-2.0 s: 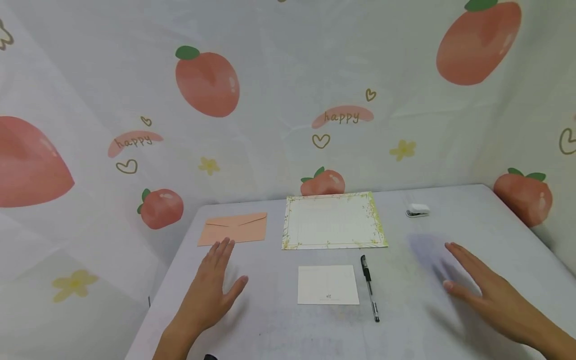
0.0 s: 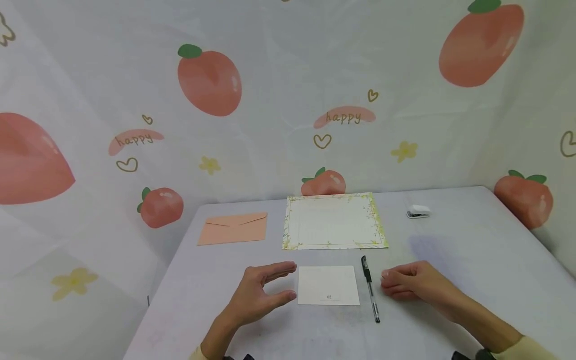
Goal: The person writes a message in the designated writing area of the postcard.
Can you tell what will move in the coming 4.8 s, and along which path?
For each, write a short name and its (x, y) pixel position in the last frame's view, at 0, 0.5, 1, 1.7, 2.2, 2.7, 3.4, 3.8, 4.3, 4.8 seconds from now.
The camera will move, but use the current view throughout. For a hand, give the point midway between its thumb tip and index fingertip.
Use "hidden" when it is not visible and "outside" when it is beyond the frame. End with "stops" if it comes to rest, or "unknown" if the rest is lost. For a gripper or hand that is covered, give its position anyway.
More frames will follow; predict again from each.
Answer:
clear pen with black grip: (372, 293) (372, 293) (376, 294) (369, 280) (361, 288) (365, 282) (372, 289) (373, 290) (375, 295) (391, 293)
black pen cap: (364, 263) (365, 263) (361, 262) (342, 269) (332, 284) (329, 282) (334, 289) (334, 291) (333, 296) (323, 288)
left hand: (294, 282) (309, 288) (322, 295) (334, 282) (337, 290) (334, 288) (342, 293) (341, 297) (340, 304) (321, 296)
right hand: (383, 280) (370, 286) (370, 287) (362, 284) (357, 291) (360, 286) (345, 294) (346, 296) (347, 302) (366, 296)

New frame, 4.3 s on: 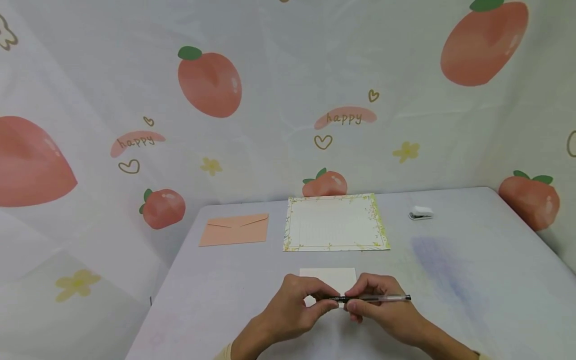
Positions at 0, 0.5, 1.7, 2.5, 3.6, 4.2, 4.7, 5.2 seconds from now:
clear pen with black grip: (374, 298) (391, 296) (427, 277) (423, 280) (424, 282) (426, 276) (409, 269) (384, 258)
black pen cap: (332, 298) (323, 290) (271, 276) (263, 279) stops
left hand: (339, 307) (320, 298) (276, 279) (261, 280) (259, 282) (278, 276) (299, 291) (301, 296)
right hand: (347, 304) (366, 298) (401, 280) (399, 283) (400, 284) (401, 278) (386, 271) (361, 259)

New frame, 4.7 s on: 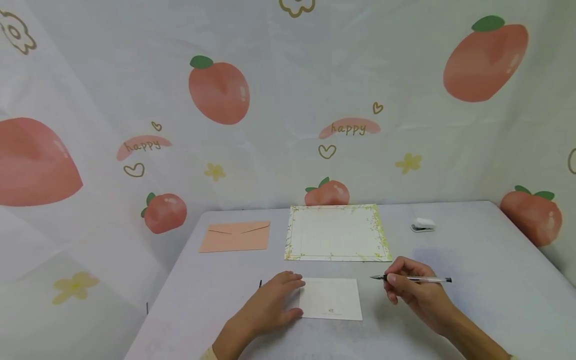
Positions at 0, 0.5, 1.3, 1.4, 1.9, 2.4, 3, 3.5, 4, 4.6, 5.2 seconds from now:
clear pen with black grip: (412, 279) (387, 267) (346, 265) (346, 270) (336, 278) (334, 284) stops
right hand: (389, 281) (363, 269) (324, 269) (323, 273) (318, 282) (317, 288) (316, 289) (316, 290) (318, 289) stops

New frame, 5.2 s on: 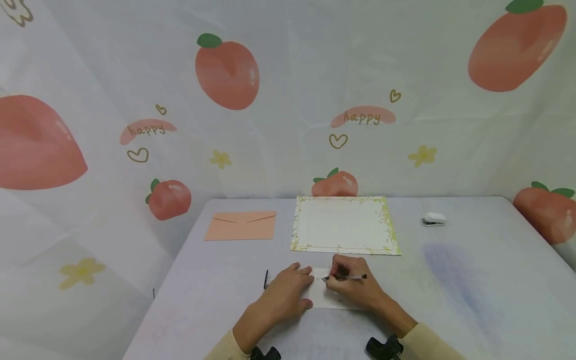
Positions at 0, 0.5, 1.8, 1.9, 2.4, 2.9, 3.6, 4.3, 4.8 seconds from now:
clear pen with black grip: (346, 278) (347, 278) (353, 273) (354, 273) (352, 278) (353, 275) stops
right hand: (329, 281) (330, 281) (337, 275) (337, 276) (336, 281) (337, 280) (342, 277) stops

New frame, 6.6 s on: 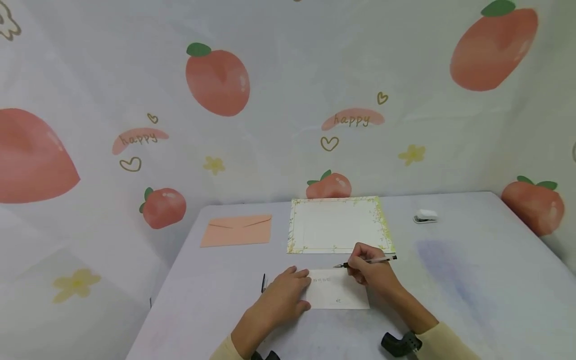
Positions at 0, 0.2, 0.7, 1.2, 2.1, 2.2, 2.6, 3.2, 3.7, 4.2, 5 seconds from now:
clear pen with black grip: (366, 262) (374, 263) (400, 275) (425, 290) (419, 306) (418, 306) (415, 305) (412, 305) (412, 305) (407, 306) (388, 311)
black pen cap: (264, 283) (264, 283) (264, 283) (264, 283) (264, 283) (264, 283) (264, 285) (268, 283) (282, 295) (305, 310) (333, 314)
left hand: (308, 297) (308, 297) (293, 285) (251, 282) (249, 280) (252, 281) (259, 285) (266, 289) (283, 303) (304, 319) (331, 326)
right hand: (349, 266) (357, 268) (384, 278) (408, 289) (403, 305) (401, 305) (397, 305) (397, 304) (397, 304) (390, 306) (371, 312)

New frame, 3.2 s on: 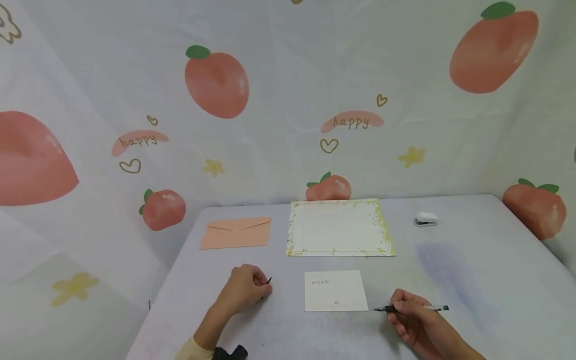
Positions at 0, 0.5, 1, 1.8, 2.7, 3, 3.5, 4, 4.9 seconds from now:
clear pen with black grip: (411, 309) (411, 308) (405, 310) (386, 314) (372, 321) (368, 323) (363, 321) (355, 316) (344, 321)
black pen cap: (266, 285) (280, 298) (303, 314) (331, 318) (336, 323) (335, 325) (330, 324) (320, 314) (339, 289)
left hand: (265, 292) (281, 306) (302, 322) (329, 329) (337, 332) (336, 334) (333, 332) (323, 321) (338, 284)
right hand: (396, 308) (396, 308) (388, 310) (370, 316) (355, 325) (351, 326) (346, 326) (357, 316) (343, 338)

